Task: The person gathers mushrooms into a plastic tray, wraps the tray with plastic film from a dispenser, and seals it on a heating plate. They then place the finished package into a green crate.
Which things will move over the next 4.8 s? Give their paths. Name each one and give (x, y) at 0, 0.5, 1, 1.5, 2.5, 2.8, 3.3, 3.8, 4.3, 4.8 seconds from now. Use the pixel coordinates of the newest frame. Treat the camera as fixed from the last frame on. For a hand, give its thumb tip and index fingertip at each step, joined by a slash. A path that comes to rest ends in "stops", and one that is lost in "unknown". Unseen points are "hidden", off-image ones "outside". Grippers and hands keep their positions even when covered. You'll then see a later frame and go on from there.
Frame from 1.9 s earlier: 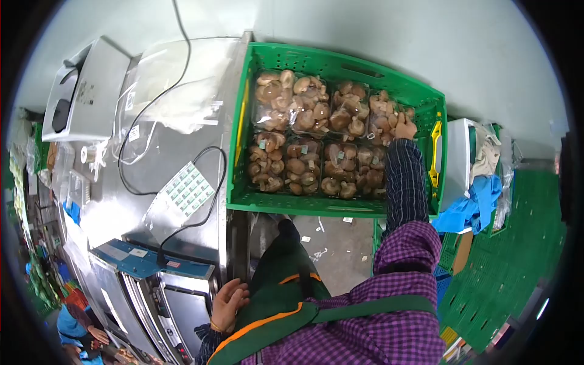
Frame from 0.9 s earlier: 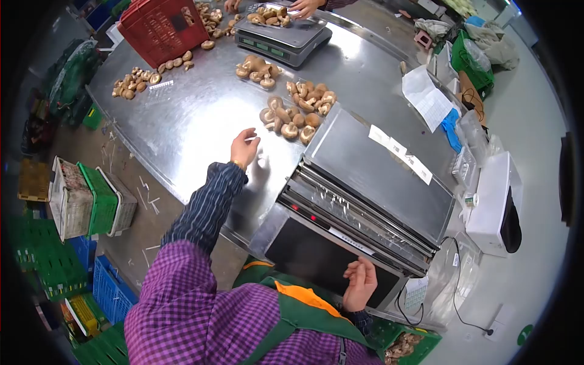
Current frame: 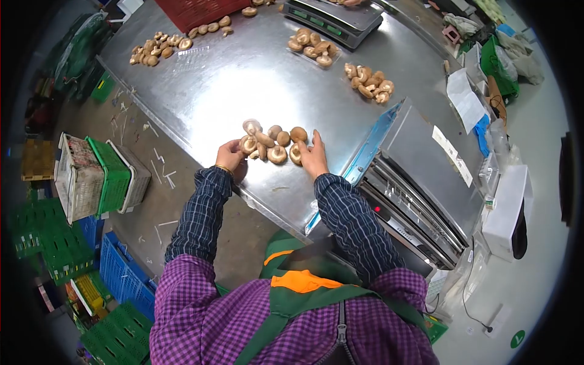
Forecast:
clear tray of mushrooms: (272, 144) (330, 149) (455, 193) (467, 199) (470, 203) (470, 203) (470, 203) (457, 198) stops
clear plastic film: hidden hidden hidden hidden hidden hidden hidden hidden (429, 219) (486, 247)
left hand: (243, 153)/(244, 142) (272, 156)/(276, 134) (426, 179)/(428, 165) (440, 184)/(442, 155) (446, 161)/(446, 147) (452, 152)/(450, 142) (453, 196)/(463, 187) (438, 179)/(435, 158) (403, 196)/(402, 183) (465, 219)/(467, 227)
right hand: (299, 143)/(314, 132) (367, 155)/(377, 136) (471, 202)/(472, 193) (461, 222)/(476, 205) (456, 220)/(467, 213) (467, 218)/(475, 217) (466, 217)/(473, 211) (463, 216)/(469, 207) (450, 239)/(452, 239) (502, 266)/(501, 261)

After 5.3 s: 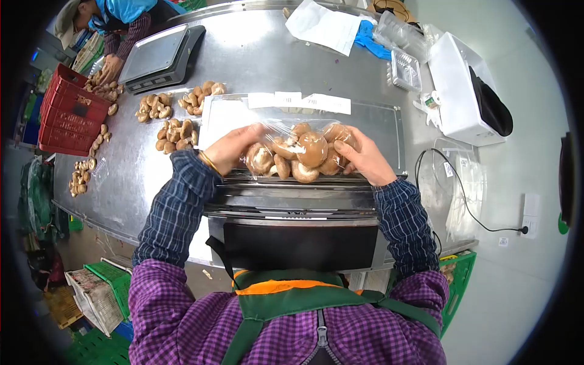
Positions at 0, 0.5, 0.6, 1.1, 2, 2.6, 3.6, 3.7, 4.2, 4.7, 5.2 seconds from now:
clear tray of mushrooms: (299, 152) (300, 247) (298, 260) (292, 283) (331, 315) (428, 302) (420, 331) (427, 336) hidden hidden hidden
clear tray of mushrooms: (176, 136) (176, 136) (176, 136) (176, 136) (176, 136) (176, 136) (176, 136) (176, 136) (176, 136) (188, 135) (171, 176)
clear plastic film: (299, 146) (300, 239) (298, 254) (293, 279) hidden hidden hidden hidden hidden hidden hidden
left hand: (258, 122)/(270, 132) (262, 223)/(273, 238) (262, 236)/(274, 251) (229, 260)/(238, 269) (295, 319)/(296, 297) (407, 300)/(408, 284) (399, 289)/(397, 279) (391, 282)/(388, 271) (201, 207)/(201, 199) (158, 135)/(161, 133) (150, 184)/(149, 180)
right hand: (338, 141)/(337, 135) (337, 242)/(328, 233) (334, 254)/(326, 249) (353, 267)/(348, 267) (338, 301)/(331, 293) (420, 320)/(422, 314) (408, 329)/(413, 327) (432, 326)/(440, 327) (382, 237)/(380, 227) (268, 231)/(264, 225) (169, 225)/(169, 211)

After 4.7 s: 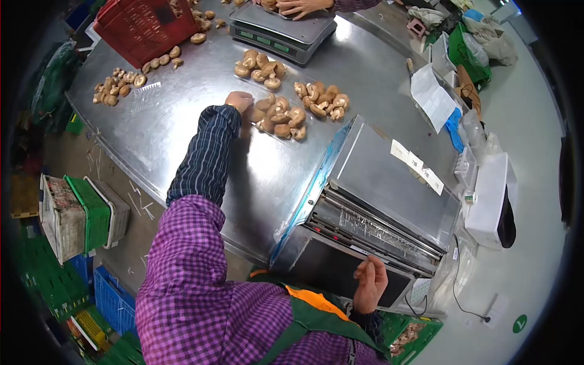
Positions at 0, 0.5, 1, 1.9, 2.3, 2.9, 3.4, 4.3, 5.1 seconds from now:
clear tray of mushrooms: (278, 119) (243, 151) (210, 196) (412, 204) (423, 217) (423, 217) (422, 222) (352, 301) (369, 339)
clear plastic film: hidden hidden hidden hidden (395, 242) (457, 277) (418, 214) (351, 297) hidden
left hand: (251, 101)/(252, 99) (216, 147)/(215, 141) (185, 189)/(186, 181) (387, 186)/(389, 173) (348, 220)/(342, 209) (429, 245)/(414, 260) (407, 193)/(399, 197) (319, 278)/(315, 287) (365, 318)/(357, 311)
right hand: (371, 264)/(368, 258) (267, 223)/(269, 206) (237, 195)/(245, 187) (438, 216)/(434, 205) (427, 260)/(428, 262) (486, 277)/(488, 268) (440, 224)/(436, 208) (388, 298)/(384, 294) (378, 332)/(361, 327)

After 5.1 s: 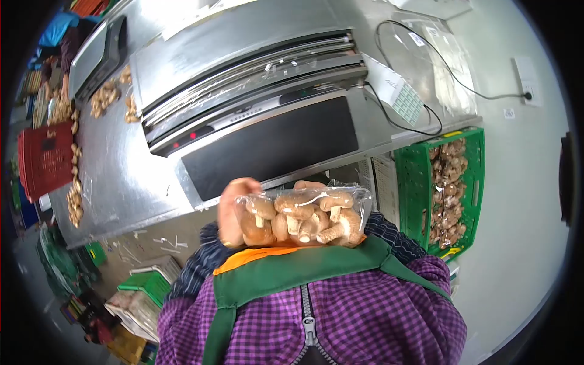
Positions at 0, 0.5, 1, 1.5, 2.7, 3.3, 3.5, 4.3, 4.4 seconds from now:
clear tray of mushrooms: (301, 217) (384, 156) (444, 164) (436, 162) hidden hidden hidden hidden hidden
clear tray of mushrooms: (132, 109) hidden hidden hidden (145, 118) (148, 174) (138, 180) (210, 39) (218, 40)
left hand: (250, 193)/(257, 188) (327, 165)/(331, 148) (384, 167)/(380, 152) (350, 154)/(346, 140) (127, 133)/(127, 128) (137, 192)/(136, 189) (129, 201)/(127, 196) (185, 69)/(183, 61) (192, 70)/(190, 62)
right hand: (308, 198)/(278, 206) (405, 165)/(385, 142) (453, 172)/(450, 167) (438, 160)/(436, 159) (171, 156)/(166, 153) (149, 162)/(153, 149) (142, 166)/(143, 153) (231, 17)/(239, 9) (242, 17)/(248, 12)

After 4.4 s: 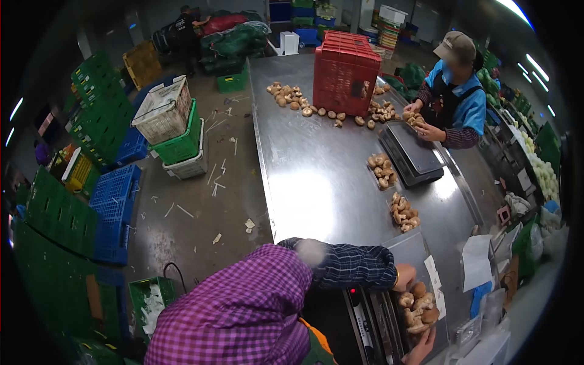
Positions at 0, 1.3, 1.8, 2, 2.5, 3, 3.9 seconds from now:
clear tray of mushrooms: (418, 308) (420, 311) (420, 311) (420, 311) (412, 318) (336, 344) outside
clear plastic film: hidden (387, 323) (402, 338) (453, 322) (417, 316) (341, 343) hidden
left hand: (401, 288)/(406, 285) (379, 292)/(380, 281) (390, 294)/(390, 299) (450, 264)/(452, 272) (420, 286)/(408, 297) (346, 317)/(333, 326) (307, 358)/(312, 358)
right hand: (430, 330)/(432, 325) (398, 356)/(399, 359) outside (468, 360)/(475, 351) (427, 333)/(424, 328) (353, 364)/(345, 363) outside

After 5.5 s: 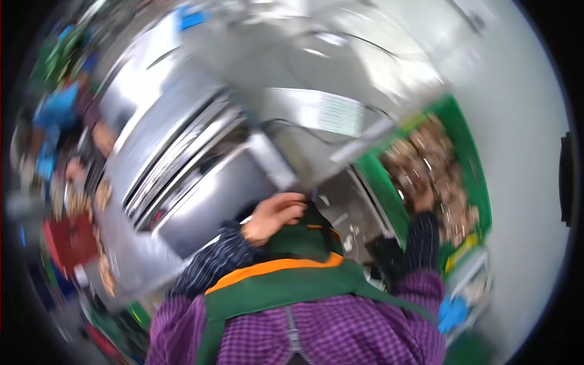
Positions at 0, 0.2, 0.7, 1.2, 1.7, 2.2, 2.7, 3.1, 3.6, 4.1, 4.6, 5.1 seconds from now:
clear tray of mushrooms: (72, 173) (72, 173) (72, 173) (125, 188) (135, 243) (115, 259) (124, 158) (129, 153) (129, 153) (128, 152) (158, 209) (198, 236)
clear plastic film: hidden hidden hidden hidden hidden hidden hidden (153, 179) (133, 200) (138, 143) (161, 203) (197, 232)
left hand: (298, 210)/(302, 198) (276, 208)/(280, 196) (127, 231)/(127, 225) (129, 206)/(126, 202) (145, 254)/(141, 249) (133, 272)/(130, 266) (124, 178)/(122, 169) (132, 208)/(129, 209) (116, 233)/(124, 223) (119, 146)/(125, 148) (136, 207)/(152, 208) (174, 243)/(192, 248)
right hand: (425, 181)/(418, 174) (439, 177)/(434, 165) (248, 113)/(248, 103) (155, 197)/(153, 192) (136, 248)/(136, 233) (126, 252)/(119, 235) (138, 144)/(137, 118) (187, 140)/(195, 127) (156, 152)/(148, 157) (137, 122)/(143, 105) (173, 188)/(179, 188) (215, 221)/(226, 226)

